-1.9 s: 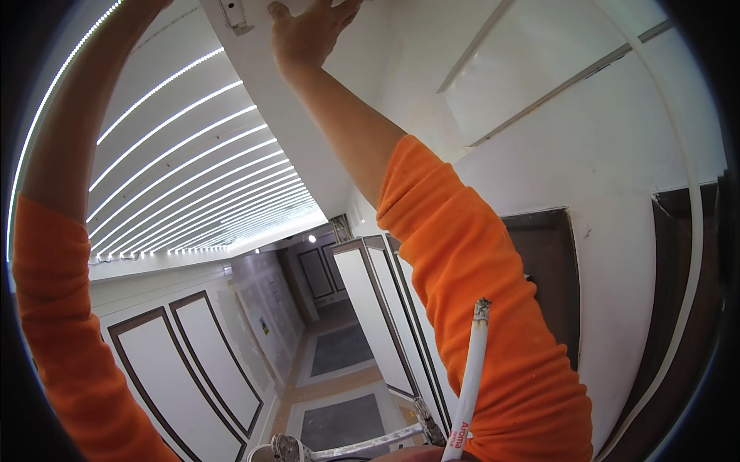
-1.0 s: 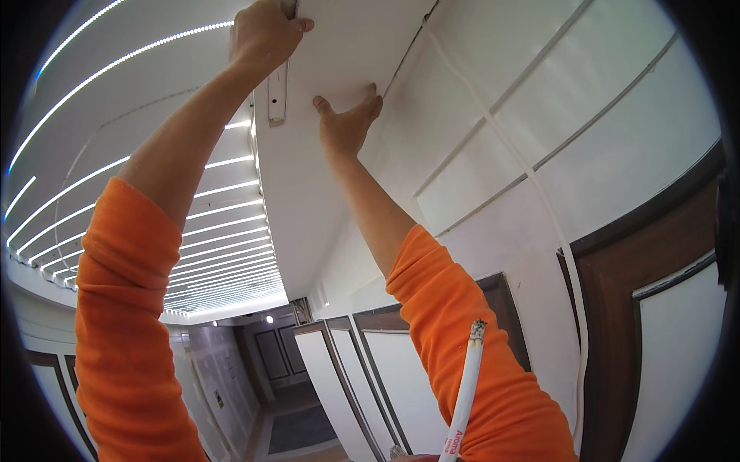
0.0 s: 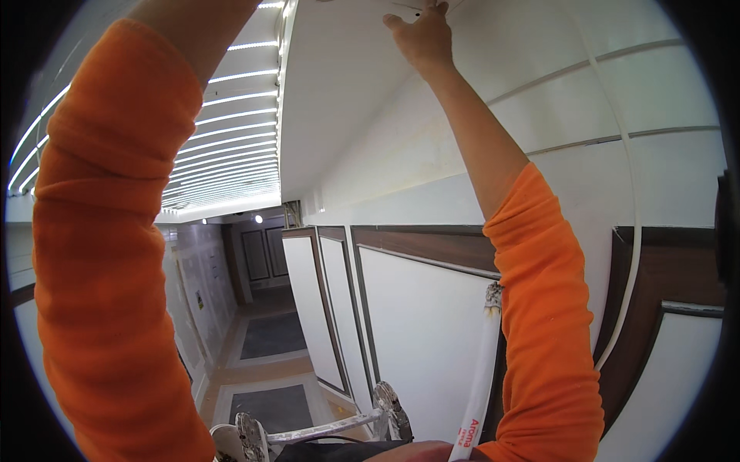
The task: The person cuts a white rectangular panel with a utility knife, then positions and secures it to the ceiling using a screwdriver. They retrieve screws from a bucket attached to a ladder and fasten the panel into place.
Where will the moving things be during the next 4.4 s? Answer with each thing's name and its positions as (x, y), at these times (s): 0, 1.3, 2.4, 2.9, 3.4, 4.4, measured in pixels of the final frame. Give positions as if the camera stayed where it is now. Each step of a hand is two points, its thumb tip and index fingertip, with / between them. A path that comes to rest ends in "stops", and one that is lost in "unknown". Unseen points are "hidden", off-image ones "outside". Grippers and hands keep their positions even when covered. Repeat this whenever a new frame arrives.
white rectangular panel: (376, 6) outside outside outside outside outside
right hand: (397, 17)/outside outside outside unknown

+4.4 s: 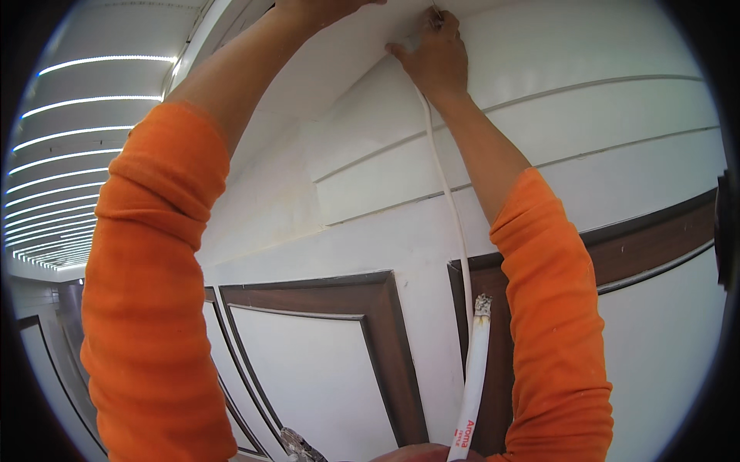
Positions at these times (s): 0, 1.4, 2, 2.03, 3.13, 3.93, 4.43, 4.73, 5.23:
white rectangular panel: (364, 29) (304, 70) (298, 88) (298, 87) (316, 41) (329, 22) (345, 12) (341, 20) (324, 39)
left hand: (375, 5)/outside (284, 51)/outside (247, 74)/(292, 3) (247, 74)/(292, 4) (256, 44)/(294, 9) (272, 38)/outside outside outside (304, 28)/outside
right hand: (397, 38)/(436, 10) (293, 101)/(341, 67) (305, 85)/(340, 61) (306, 86)/(340, 63) (356, 19)/(427, 6) (391, 24)/(439, 2) (390, 26)/(436, 4) (368, 40)/(425, 11) (361, 36)/(416, 5)

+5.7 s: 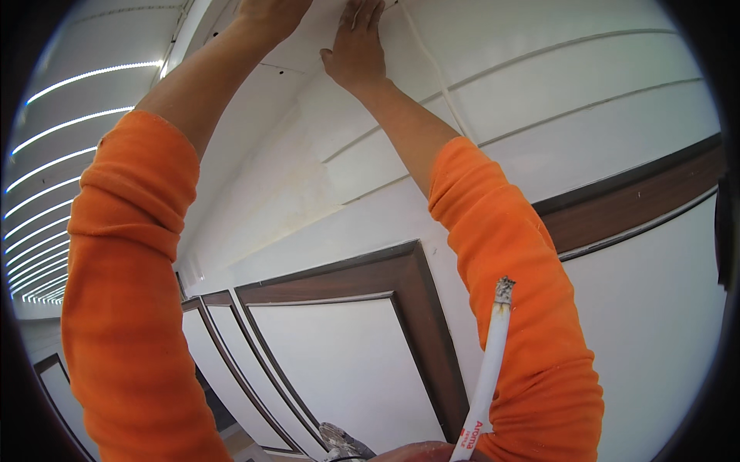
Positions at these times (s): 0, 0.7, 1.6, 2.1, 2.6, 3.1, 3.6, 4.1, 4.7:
white rectangular panel: (314, 29) (326, 38) (314, 14) hidden hidden hidden hidden hidden hidden
left hand: outside (296, 19)/outside (327, 28)/(353, 0) (149, 381)/(152, 368) outside outside outside outside outside
right hand: (324, 50)/(357, 1) (380, 51)/(377, 1) (324, 25)/outside unknown

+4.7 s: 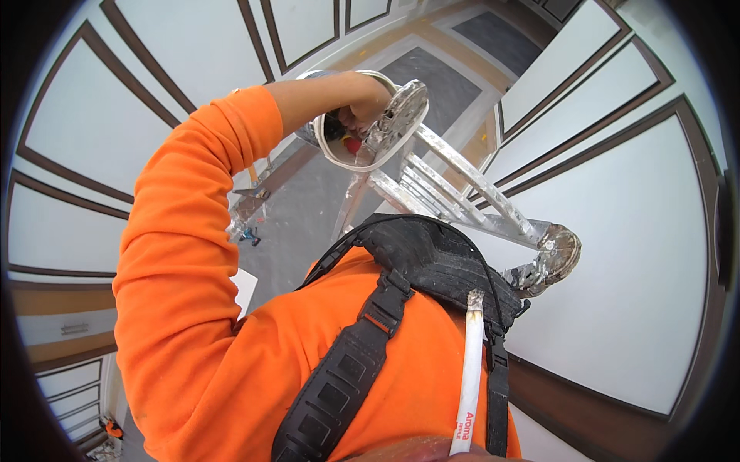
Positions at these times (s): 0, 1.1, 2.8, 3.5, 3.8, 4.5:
left hand: (355, 129)/(356, 128) (363, 137)/(373, 131) unknown
right hand: (483, 227)/(515, 221) (556, 148)/(582, 140) unknown

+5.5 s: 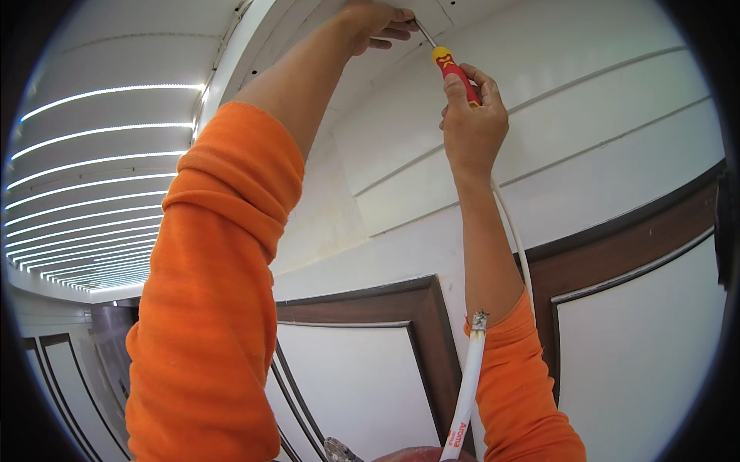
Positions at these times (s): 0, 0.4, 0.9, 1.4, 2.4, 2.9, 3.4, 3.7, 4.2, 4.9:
white rectangular panel: (347, 40) (351, 44) (346, 48) (346, 51) (341, 57) (344, 49) (347, 44) (349, 46) (351, 46) (343, 41)
red and yellow screwdriver: (451, 69) (445, 78) (446, 76) (446, 77) (428, 87) (438, 83) (448, 79) (454, 76) (458, 78) (453, 75)
left hand: (404, 12)/(410, 24) (403, 11)/(410, 20) (401, 7)/(410, 15) (396, 10)/(407, 17) (400, 31)/(399, 38) (413, 28)/(417, 36) (419, 27)/(419, 29) (424, 29)/(416, 30) (431, 24)/(420, 24) (420, 23)/(412, 25)
right hand: (452, 79)/(464, 74) (441, 86)/(454, 79) (444, 88)/(455, 83) (442, 86)/(456, 80) (423, 96)/(437, 82) (431, 93)/(446, 80) (444, 88)/(456, 75) (451, 85)/(462, 71) (455, 91)/(465, 84) (449, 86)/(464, 71)

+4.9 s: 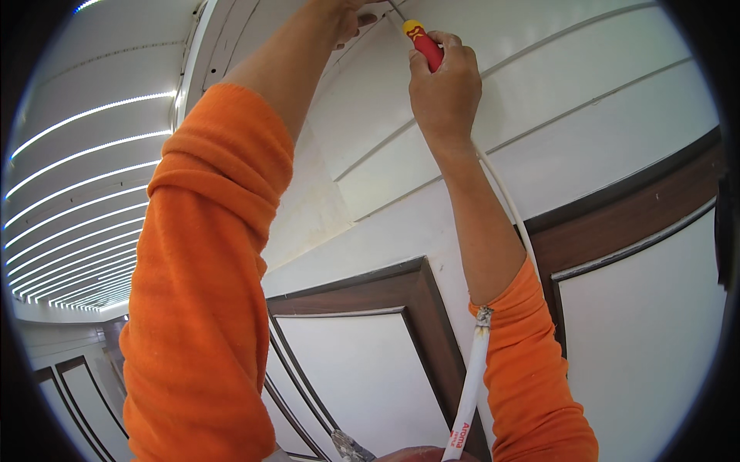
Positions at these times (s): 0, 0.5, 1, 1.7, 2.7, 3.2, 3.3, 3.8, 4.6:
red and yellow screwdriver: (422, 42) (426, 44) (425, 38) (436, 36) (436, 30) (425, 36) (431, 27) (433, 27) (432, 41)
left hand: outside outside/(388, 2) outside outside (388, 1)/(385, 5) (387, 1)/(380, 8) outside/(382, 6) outside outside
right hand: (419, 54)/(434, 37) (421, 54)/(438, 37) (425, 34)/(420, 42) (433, 41)/(444, 37) (429, 36)/(445, 26) (418, 43)/(426, 39) (428, 37)/(441, 18) (432, 28)/(448, 21) (427, 30)/(424, 44)

